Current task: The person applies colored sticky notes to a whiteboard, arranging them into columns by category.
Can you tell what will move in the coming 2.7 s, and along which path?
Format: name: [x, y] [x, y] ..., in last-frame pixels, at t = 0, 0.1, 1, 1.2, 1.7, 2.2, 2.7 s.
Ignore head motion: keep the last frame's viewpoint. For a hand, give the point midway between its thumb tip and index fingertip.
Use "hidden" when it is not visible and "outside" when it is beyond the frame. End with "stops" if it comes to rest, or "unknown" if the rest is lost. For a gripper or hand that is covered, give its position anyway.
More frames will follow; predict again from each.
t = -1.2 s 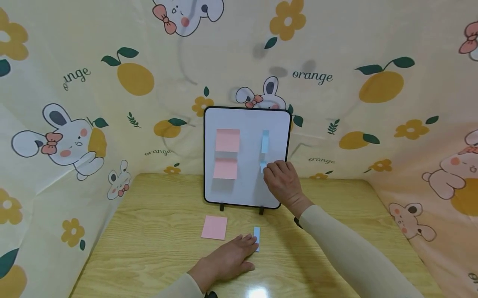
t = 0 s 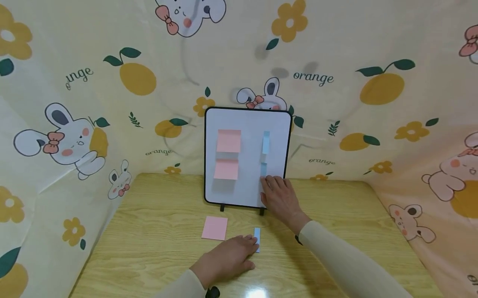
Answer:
left hand: [262, 255] [262, 253] [271, 182] stops

